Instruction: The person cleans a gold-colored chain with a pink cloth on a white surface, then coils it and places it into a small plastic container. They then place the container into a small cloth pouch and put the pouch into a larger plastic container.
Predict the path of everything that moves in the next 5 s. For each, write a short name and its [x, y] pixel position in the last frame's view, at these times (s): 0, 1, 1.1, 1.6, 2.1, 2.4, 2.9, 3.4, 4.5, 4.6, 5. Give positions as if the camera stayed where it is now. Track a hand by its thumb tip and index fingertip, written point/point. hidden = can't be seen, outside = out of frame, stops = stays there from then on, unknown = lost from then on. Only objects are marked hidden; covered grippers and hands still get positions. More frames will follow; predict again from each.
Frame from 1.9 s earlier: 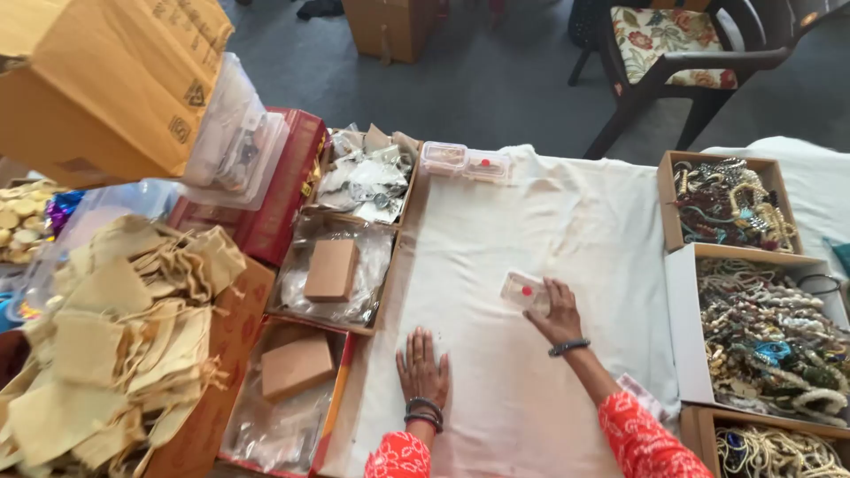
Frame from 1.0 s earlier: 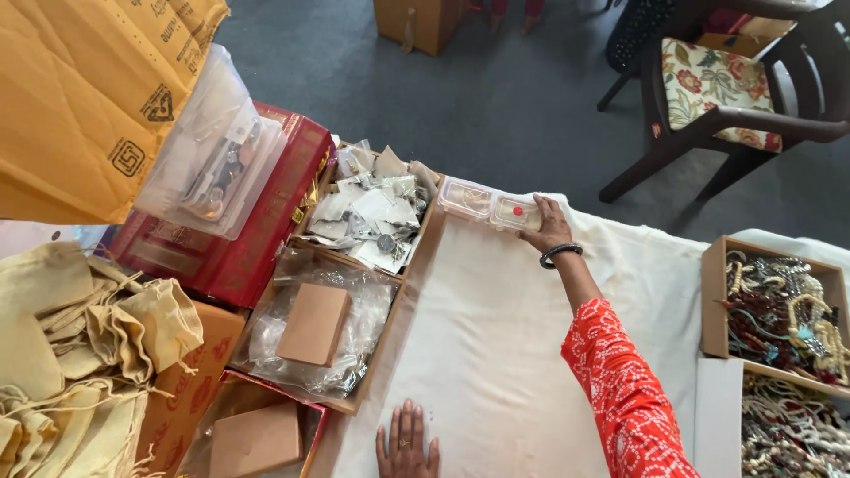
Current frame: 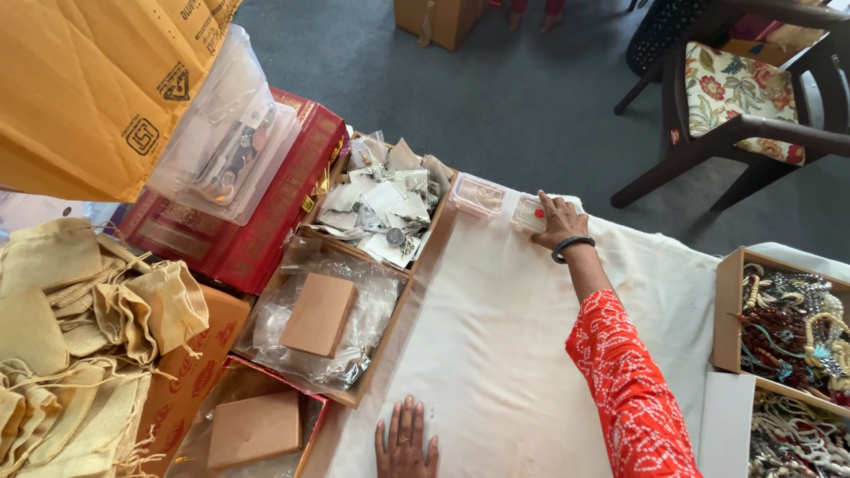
pink cloth: hidden hidden hidden outside outside outside outside [603, 464] [579, 456] [579, 458] outside
left hand: [433, 437]/[417, 404] [433, 439]/[416, 405] [435, 435]/[418, 402] [434, 455]/[423, 418] outside outside outside outside outside outside outside
right hand: [528, 243]/[539, 191] [546, 293]/[578, 264] [550, 376]/[564, 349] outside outside/[610, 474] [550, 477]/[566, 452] [566, 466]/[577, 449] [586, 446]/[592, 438] [563, 466]/[575, 446] [563, 467]/[574, 447] outside

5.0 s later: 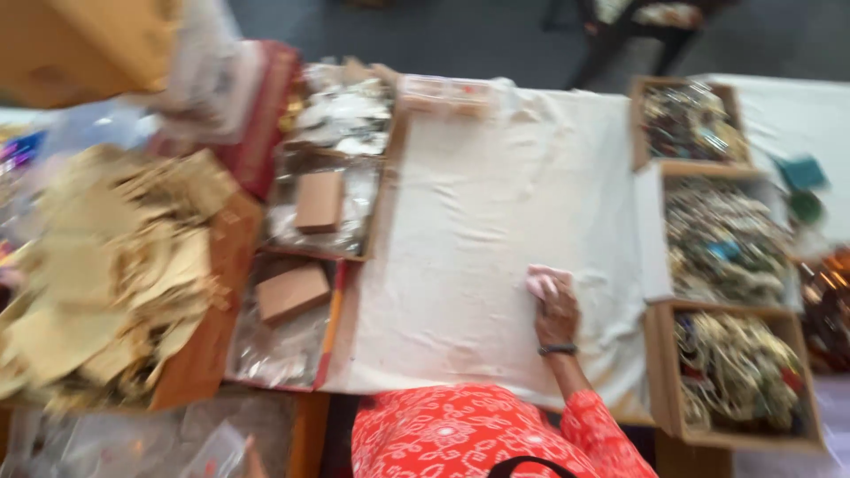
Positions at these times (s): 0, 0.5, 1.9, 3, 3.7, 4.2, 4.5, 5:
pink cloth: [547, 281] [571, 293] [564, 297] stops
gold-colored multi-strand chain: hidden [736, 342] [758, 332] [732, 328] outside outside outside [577, 273]
left hand: [273, 396]/[215, 408] [379, 316]/[363, 301] [422, 303]/[429, 299] stops
right hand: [540, 295]/[543, 278] [570, 324]/[580, 300] [834, 350]/[829, 350] [711, 339]/[722, 337] outside outside outside [698, 218]/[696, 210]

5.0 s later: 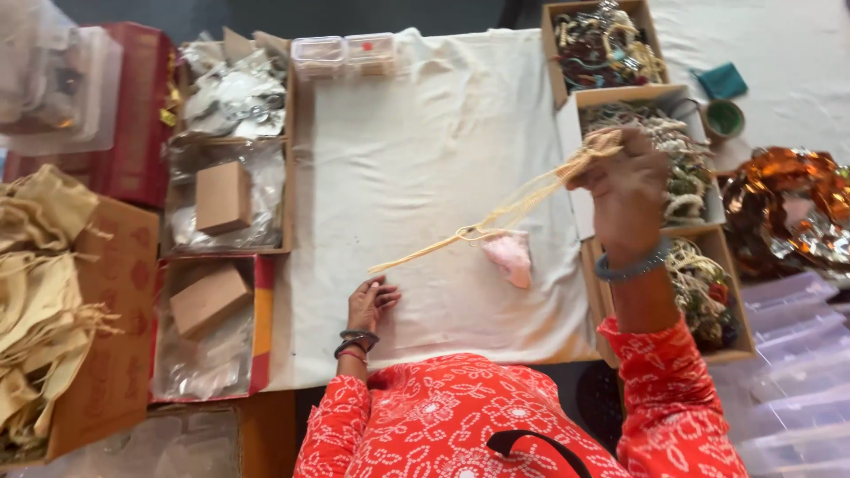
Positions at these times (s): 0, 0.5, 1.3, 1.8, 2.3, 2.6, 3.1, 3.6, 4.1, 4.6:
pink cloth: [509, 256] [503, 244] [442, 249] [503, 200] [516, 190] [517, 238] [517, 238] [388, 286] [391, 267] [488, 218]
gold-colored multi-strand chain: [491, 223] [414, 227] [417, 271] [414, 279] [418, 278] [463, 219] [417, 255] stops
left hand: [375, 281]/[383, 276] [398, 275]/[390, 265] [418, 298]/[409, 280] [412, 290]/[407, 282] [402, 291]/[404, 276] [459, 221]/[450, 221] [402, 284]/[395, 288] [387, 309]/[379, 303] [389, 301]/[382, 304] [383, 290]/[379, 295]
right hand: [603, 147]/[600, 138] [496, 272]/[499, 241] [453, 264]/[442, 247] [517, 215]/[507, 200] [517, 206]/[510, 188] [523, 260]/[512, 235] [520, 261]/[512, 235] [414, 285]/[391, 281] [418, 270]/[394, 263] [499, 233]/[483, 214]

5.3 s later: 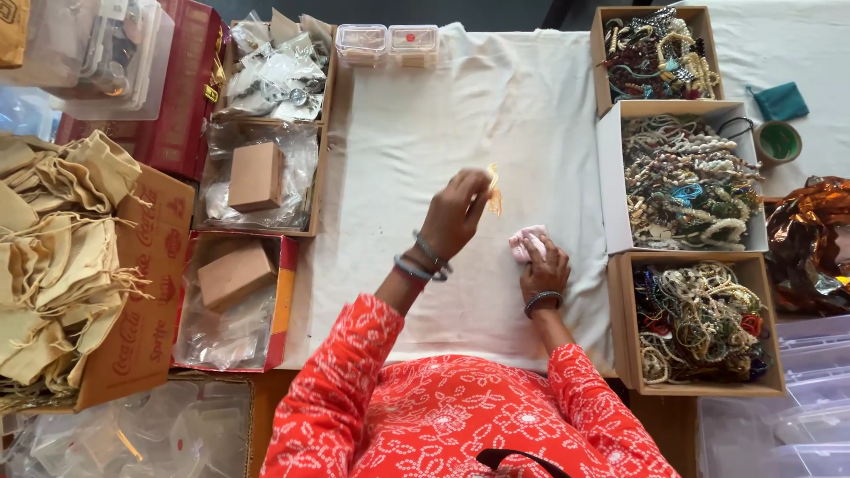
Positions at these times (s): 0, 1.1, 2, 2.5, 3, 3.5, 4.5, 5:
pink cloth: [529, 243] [506, 216] [430, 270] [412, 284] [436, 279] [538, 236] [542, 246] [535, 244]
gold-colored multi-strand chain: [493, 191] [445, 257] [450, 252] [451, 253] [455, 251] [451, 261] [458, 287] [465, 250]
left hand: [490, 191]/[484, 190] [411, 307]/[410, 288] [410, 306]/[410, 292] [412, 308]/[411, 300] [412, 307]/[413, 289] [414, 298]/[411, 293] [496, 256]/[509, 250] [480, 314]/[481, 281]
right hand: [534, 265]/[527, 239] [513, 228]/[506, 210] [449, 272]/[428, 263] [431, 295]/[409, 283] [459, 283]/[436, 272] [545, 254]/[534, 233] [544, 266]/[540, 242] [541, 262]/[534, 238]

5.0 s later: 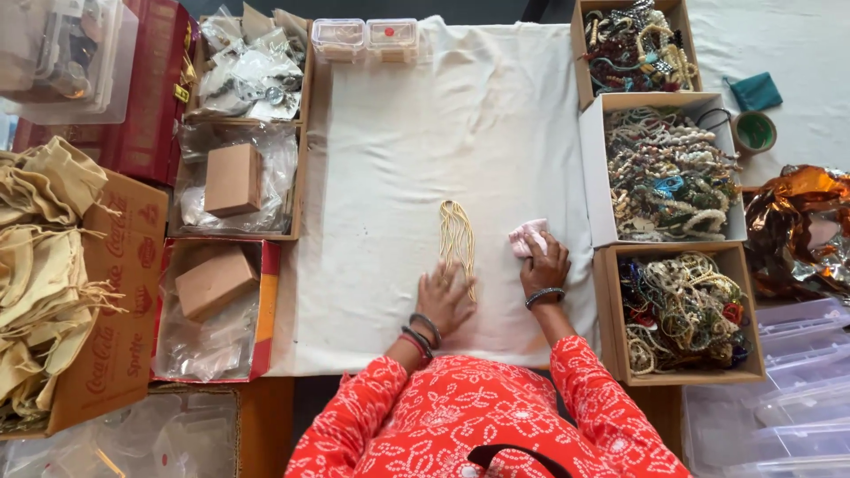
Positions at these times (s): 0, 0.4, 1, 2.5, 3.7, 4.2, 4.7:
pink cloth: [527, 238] [431, 282] [432, 261] [440, 252] [518, 225] [523, 245] [524, 247]
gold-colored multi-strand chain: [457, 244] [447, 246] [452, 235] [451, 249] [455, 253] [456, 270] [470, 253]
left hand: [472, 308]/[473, 275] [442, 333]/[446, 301] [437, 327]/[444, 299] [436, 322]/[444, 300] [440, 322]/[443, 299] [482, 220]/[482, 214] [492, 207]/[492, 204]
right hand: [533, 256]/[527, 233] [450, 280]/[427, 275] [437, 266]/[423, 254] [456, 253]/[438, 243] [525, 241]/[514, 220] [529, 267]/[522, 241] [528, 267]/[522, 241]

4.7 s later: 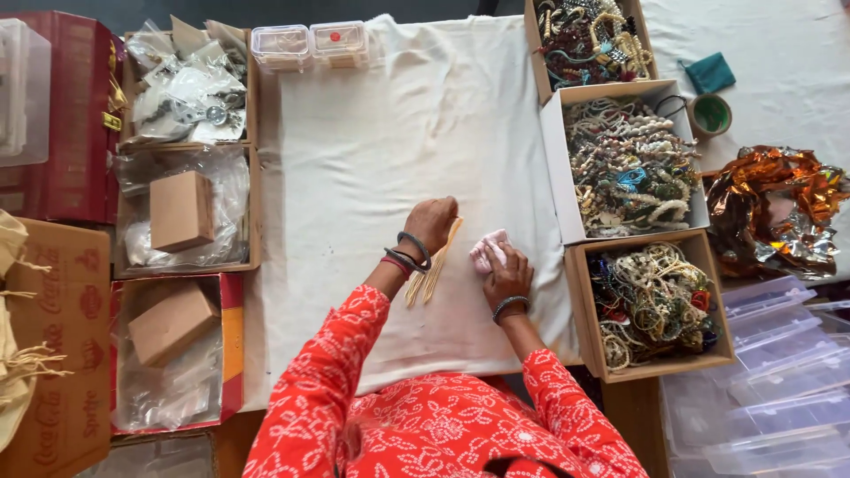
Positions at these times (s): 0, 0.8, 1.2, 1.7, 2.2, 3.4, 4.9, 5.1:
pink cloth: [489, 251] [486, 248] [389, 306] [431, 253] [444, 218] [408, 270] [424, 275] [452, 237]
gold-colored multi-strand chain: [434, 264] [427, 252] [419, 257] [412, 279] [414, 276] [417, 265] [419, 265] [415, 273]
left hand: [451, 215]/[451, 212] [404, 304]/[403, 302] [393, 333]/[391, 318] [395, 332]/[394, 312] [391, 333]/[393, 314] [390, 331]/[392, 312] [389, 328]/[388, 304] [390, 329]/[390, 304]
right hand: [495, 271]/[486, 246] [492, 271]/[483, 245] [415, 303]/[394, 296] [445, 269]/[424, 255] [449, 232]/[439, 217] [427, 276]/[405, 268] [438, 286]/[419, 269] [457, 248]/[451, 232]

